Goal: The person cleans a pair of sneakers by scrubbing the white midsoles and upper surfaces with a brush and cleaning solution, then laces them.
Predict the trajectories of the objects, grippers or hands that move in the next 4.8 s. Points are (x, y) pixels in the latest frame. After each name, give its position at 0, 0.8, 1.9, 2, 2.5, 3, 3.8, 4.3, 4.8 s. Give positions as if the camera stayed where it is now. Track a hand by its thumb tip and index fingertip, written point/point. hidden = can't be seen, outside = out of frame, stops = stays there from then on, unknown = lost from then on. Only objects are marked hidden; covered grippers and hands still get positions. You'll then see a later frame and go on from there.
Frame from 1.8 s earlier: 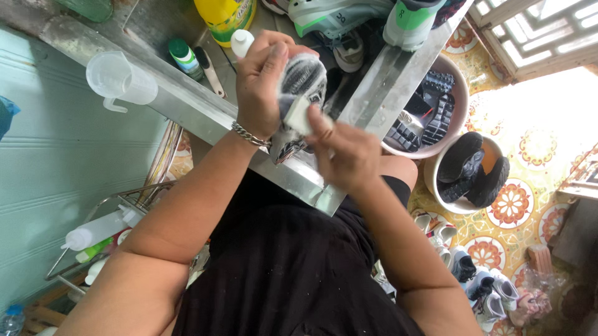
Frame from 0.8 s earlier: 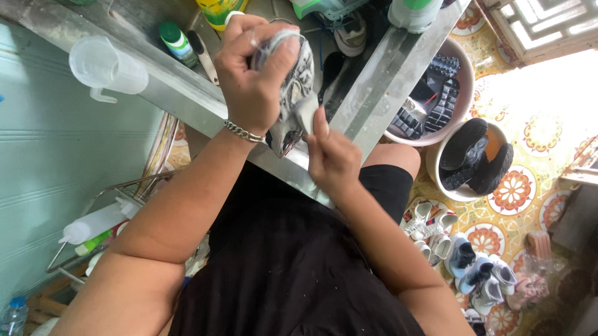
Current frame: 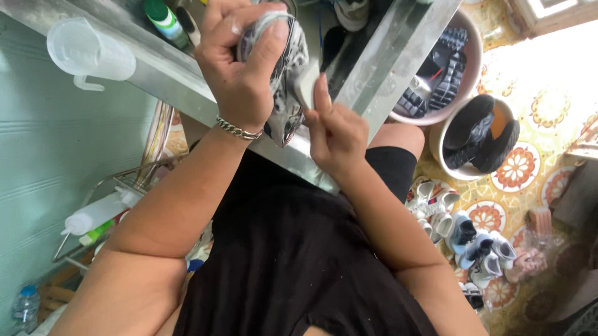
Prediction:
grey and navy sneaker with orange-patterned sole: (282, 75) (273, 81) (276, 75) (275, 77) (275, 76) (281, 82) (274, 78) (269, 92) (278, 82)
white scrubbing brush: (306, 86) (305, 98) (301, 126) (301, 119) (292, 118) (302, 128) (298, 104) (307, 129) (298, 117)
left hand: (276, 32)/(275, 20) (263, 39)/(265, 24) (255, 20)/(251, 21) (257, 30)/(254, 26) (249, 28)/(248, 26) (259, 44)/(254, 31) (254, 55)/(250, 36) (242, 56)/(242, 39) (258, 56)/(252, 36)
right hand: (311, 117)/(319, 86) (311, 127)/(314, 106) (307, 145)/(309, 113) (308, 139)/(310, 107) (301, 145)/(303, 113) (309, 150)/(310, 119) (309, 136)/(312, 104) (313, 143)/(313, 115) (309, 146)/(311, 116)

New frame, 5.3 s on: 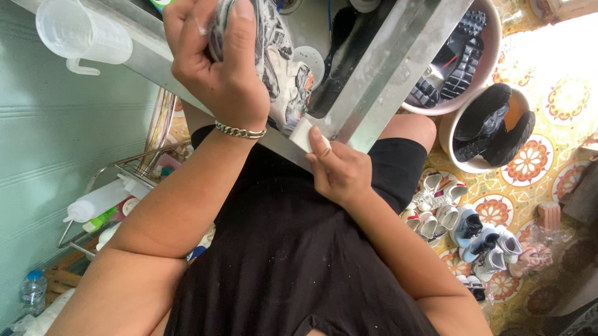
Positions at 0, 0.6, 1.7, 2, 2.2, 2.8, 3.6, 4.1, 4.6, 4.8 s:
grey and navy sneaker with orange-patterned sole: (277, 63) (215, 102) (241, 69) (196, 79) (209, 82) (227, 74) (285, 62) (284, 66) (278, 78) (274, 74)
white scrubbing brush: (306, 135) (319, 101) outside (295, 49) (302, 46) (333, 32) (303, 72) (311, 61) (314, 52) (320, 49)
left hand: (241, 8)/outside (157, 77)/(140, 67) (268, 98)/(222, 2) (214, 89)/(139, 17) (233, 91)/(167, 22) (246, 76)/(217, 9) (322, 86)/(316, 9) (316, 91)/(308, 12) (278, 72)/(282, 17) (204, 19)/(280, 16)
right hand: (307, 149)/(308, 120) (324, 125)/(327, 97) (277, 44)/outside (306, 68)/(311, 56) (296, 78)/(299, 72) (335, 72)/(344, 18) (330, 112)/(329, 65) (326, 106)/(326, 64) (322, 101)/(321, 64) (326, 91)/(326, 52)

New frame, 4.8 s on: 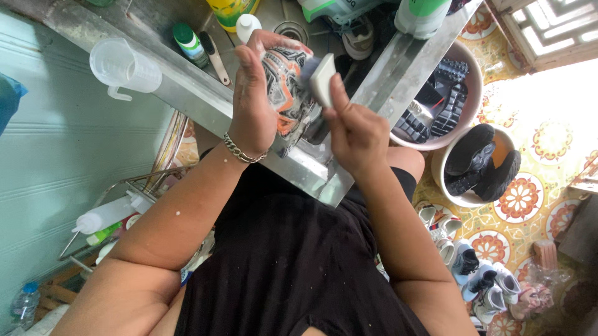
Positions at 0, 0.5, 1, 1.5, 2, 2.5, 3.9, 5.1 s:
grey and navy sneaker with orange-patterned sole: (285, 95) (291, 88) (287, 87) (290, 83) (279, 92) (286, 97) (285, 97) (285, 112)
white scrubbing brush: (321, 80) (302, 116) (301, 111) (297, 121) (292, 140) (308, 138) (305, 144) (325, 103)
left hand: (239, 54)/(292, 54) (272, 59)/(290, 56) (259, 61)/(285, 56) (261, 54)/(287, 45) (253, 72)/(280, 64) (255, 70)/(284, 62) (271, 82)/(275, 62) (294, 109)/(290, 91)
right hand: (325, 113)/(326, 82) (309, 142)/(314, 112) (307, 140)/(314, 110) (299, 149)/(305, 122) (302, 159)/(304, 134) (310, 158)/(310, 130) (311, 160)/(312, 135) (327, 139)/(337, 105)

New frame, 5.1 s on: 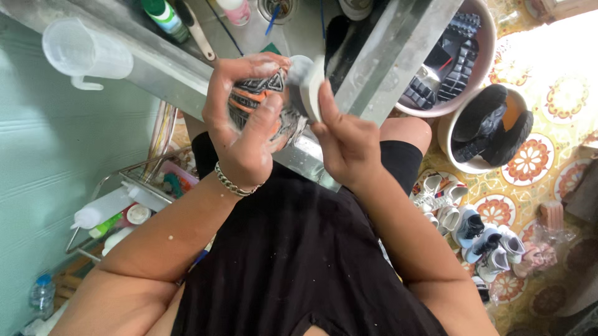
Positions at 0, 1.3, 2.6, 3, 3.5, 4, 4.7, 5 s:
grey and navy sneaker with orange-patterned sole: (262, 107) (270, 105) (282, 109) (283, 108) (268, 95) (260, 100) (264, 98) (231, 97)
white scrubbing brush: (311, 89) (313, 75) (330, 96) (325, 80) (319, 97) (310, 102) (316, 80) (317, 96)
left hand: (271, 104)/(265, 82) (268, 97)/(265, 74) (292, 102)/(292, 82) (290, 93)/(290, 74) (261, 83)/(260, 60) (254, 85)/(256, 62) (265, 86)/(264, 66) (257, 109)/(209, 65)
right hand: (317, 128)/(324, 91) (318, 121)/(326, 86) (332, 127)/(343, 94) (327, 123)/(339, 88) (317, 127)/(326, 95) (313, 132)/(321, 100) (318, 118)/(328, 82) (326, 123)/(330, 88)

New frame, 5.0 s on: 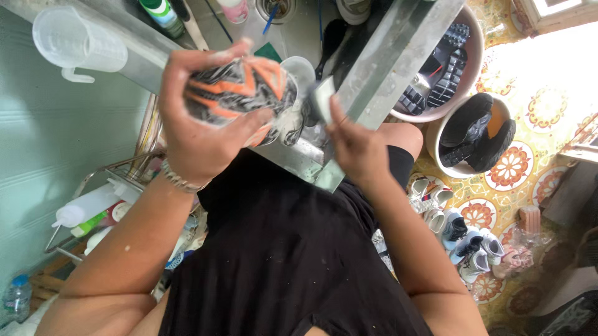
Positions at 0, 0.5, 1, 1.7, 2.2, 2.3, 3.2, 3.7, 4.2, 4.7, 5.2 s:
grey and navy sneaker with orange-patterned sole: (245, 95) (206, 116) (208, 108) (271, 99) (276, 106) (274, 106) (249, 128) (248, 126) (241, 128) (248, 143) (258, 104)
white scrubbing brush: (322, 99) (286, 77) (287, 75) (317, 124) (314, 125) (303, 133) (271, 139) (277, 102) (285, 86) (296, 65) (298, 97)
left hand: (269, 108)/(225, 62) (208, 169)/(186, 155) (216, 170)/(191, 148) (294, 139)/(285, 100) (280, 154)/(278, 127) (275, 157)/(272, 132) (241, 191)/(239, 170) (238, 193)/(236, 173) (233, 188)/(226, 171) (193, 153)/(207, 160) (265, 153)/(248, 121)
right hand: (329, 126)/(336, 92) (304, 86)/(303, 83) (312, 94)/(309, 74) (336, 143)/(335, 123) (333, 142)/(331, 123) (325, 154)/(322, 133) (307, 155)/(296, 136) (310, 118)/(303, 98) (311, 102)/(303, 83) (306, 95)/(308, 85) (304, 133)/(305, 116)

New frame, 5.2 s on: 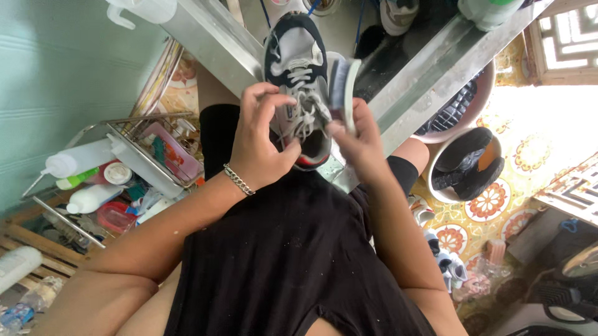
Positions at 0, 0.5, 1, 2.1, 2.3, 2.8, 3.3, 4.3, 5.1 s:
grey and navy sneaker with orange-patterned sole: (299, 89) (303, 93) (300, 104) (301, 109) (298, 112) (297, 116) (294, 118) (273, 126) (264, 105)
white scrubbing brush: (345, 91) (351, 29) hidden hidden hidden (326, 2) stops
left hand: (296, 139)/(290, 103) (286, 139)/(284, 122) (293, 134)/(288, 129) (302, 143)/(292, 95) (296, 123)/(298, 103) (261, 115)/(269, 94) (267, 118)/(280, 100) (216, 110)/(218, 106) (247, 113)/(251, 109)
right hand: (333, 128)/(337, 112) (337, 102)/(350, 67) (301, 157)/(326, 112) (332, 109)/(322, 109) (315, 117)/(315, 106) (340, 142)/(330, 148) (328, 155)/(320, 159) (357, 71)/(362, 60) (321, 23)/(326, 21)

